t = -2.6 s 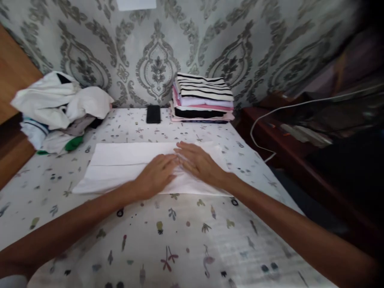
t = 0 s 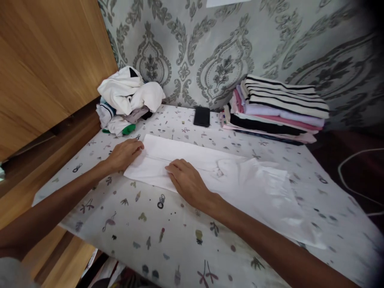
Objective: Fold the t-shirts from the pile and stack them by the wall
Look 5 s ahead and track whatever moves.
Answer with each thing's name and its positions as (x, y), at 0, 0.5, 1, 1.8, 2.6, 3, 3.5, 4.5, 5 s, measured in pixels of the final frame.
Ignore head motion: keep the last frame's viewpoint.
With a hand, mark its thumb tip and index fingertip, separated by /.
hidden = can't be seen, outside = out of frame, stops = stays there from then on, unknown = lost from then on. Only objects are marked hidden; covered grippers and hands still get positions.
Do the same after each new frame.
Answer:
plain white t-shirt: (210, 174) (210, 173) (211, 175) (211, 175) (211, 175) (211, 175) (211, 176) (236, 184) (241, 186)
left hand: (141, 150)/(142, 151) (137, 151)/(137, 154) (162, 167)/(163, 152) (156, 170)/(164, 152) (157, 160)/(159, 146) (146, 145)/(143, 142) (150, 147)/(141, 147) (199, 153)/(198, 144) (204, 153)/(201, 147)
right hand: (171, 171)/(165, 173) (171, 160)/(167, 164) (163, 171)/(165, 156) (207, 170)/(216, 155) (241, 170)/(247, 157) (216, 174)/(219, 159) (175, 154)/(179, 143) (214, 142)/(192, 136) (223, 143)/(212, 143)

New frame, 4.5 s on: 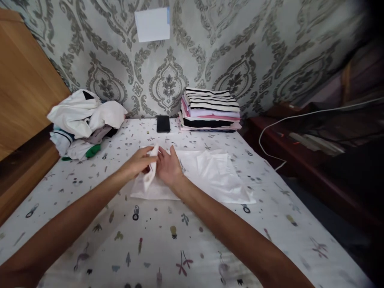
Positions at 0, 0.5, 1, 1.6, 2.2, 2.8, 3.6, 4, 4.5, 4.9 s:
plain white t-shirt: (189, 176) (193, 176) (193, 177) (193, 177) (193, 177) (193, 177) (193, 177) (193, 177) (217, 177) (216, 177)
left hand: (159, 159)/(159, 151) (165, 157)/(163, 152) (164, 158)/(168, 153) (154, 171)/(156, 167) (148, 204)/(142, 200) (140, 179)/(143, 179) (152, 163)/(145, 159) (161, 169)/(158, 160) (213, 158)/(206, 148) (237, 162)/(233, 156)
right hand: (170, 146)/(154, 145) (177, 145)/(168, 147) (180, 145)/(178, 138) (157, 158)/(158, 154) (144, 164)/(144, 155) (140, 173)/(138, 162) (179, 157)/(178, 151) (199, 152)/(190, 147) (209, 146)/(193, 141) (231, 151)/(215, 148)

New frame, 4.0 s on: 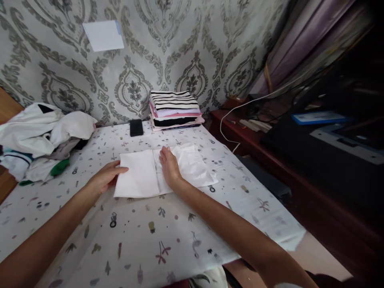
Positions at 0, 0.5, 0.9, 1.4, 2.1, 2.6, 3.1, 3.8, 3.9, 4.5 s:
plain white t-shirt: (162, 171) (180, 166) (182, 167) (190, 165) (190, 165) (190, 165) (189, 167) (187, 156) (186, 155) (185, 139)
left hand: (132, 170)/(130, 163) (172, 150)/(168, 143) (197, 151)/(194, 146) (197, 157)/(199, 155) (184, 159)/(186, 151) (194, 172)/(192, 158) (171, 164)/(164, 163) (166, 148)/(166, 149) (170, 151)/(168, 147) (171, 138)/(169, 131)
right hand: (166, 148)/(161, 145) (174, 141)/(161, 140) (194, 142)/(180, 142) (194, 151)/(194, 141) (180, 165)/(183, 153) (194, 152)/(189, 149) (186, 150)/(183, 142) (199, 149)/(198, 147) (199, 149)/(199, 146) (195, 136)/(197, 134)

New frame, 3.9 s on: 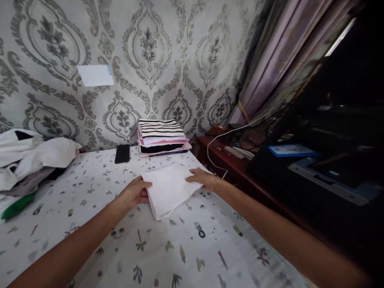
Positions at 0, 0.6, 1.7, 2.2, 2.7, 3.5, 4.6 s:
plain white t-shirt: (169, 188) (170, 167) (175, 166) stops
printed white t-shirt with black sleeves: (17, 149) (17, 149) (17, 149) outside outside (65, 229) (90, 237)
left hand: (153, 183)/(151, 177) (157, 166)/(155, 158) (95, 184)/(102, 179) (18, 148)/(15, 144) outside outside outside
right hand: (185, 180)/(185, 176) (182, 164)/(184, 161) (157, 174)/(156, 166) (117, 205)/(110, 198) (117, 205)/(110, 198) (108, 200)/(109, 192) (151, 219)/(164, 216)

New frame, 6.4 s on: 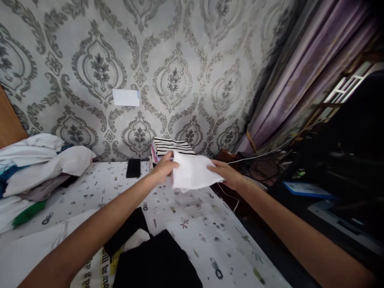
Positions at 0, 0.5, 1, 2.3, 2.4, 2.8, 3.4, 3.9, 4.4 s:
plain white t-shirt: (193, 171) (177, 146) hidden (176, 149) stops
printed white t-shirt with black sleeves: (105, 256) (105, 256) (105, 256) (97, 277) (98, 275) (118, 255) (110, 282) (108, 263) (109, 272)
black smartphone: (134, 168) (134, 168) (135, 165) (115, 170) stops
left hand: (179, 166)/(180, 156) (155, 147)/(153, 142) (144, 169)/(132, 162) (81, 233)/(85, 214) (60, 250)/(67, 224) (25, 261)/(32, 230) (106, 272)/(128, 247) (81, 179)/(86, 177) (125, 175)/(131, 167)
right hand: (204, 167)/(202, 165) (189, 144)/(190, 143) unknown

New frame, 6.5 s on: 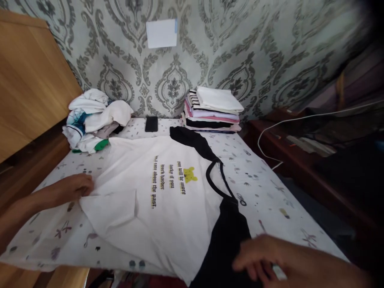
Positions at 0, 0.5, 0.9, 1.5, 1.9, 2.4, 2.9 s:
printed white t-shirt with black sleeves: (165, 188) (163, 183) (164, 181) (160, 179) (164, 184) (166, 186) (171, 187)
left hand: (86, 190)/(83, 196) (122, 142)/(119, 137) (117, 127)/(116, 125) (128, 138)/(130, 134) (203, 160)/(215, 160) (219, 149)/(221, 151) (227, 147)/(229, 148)

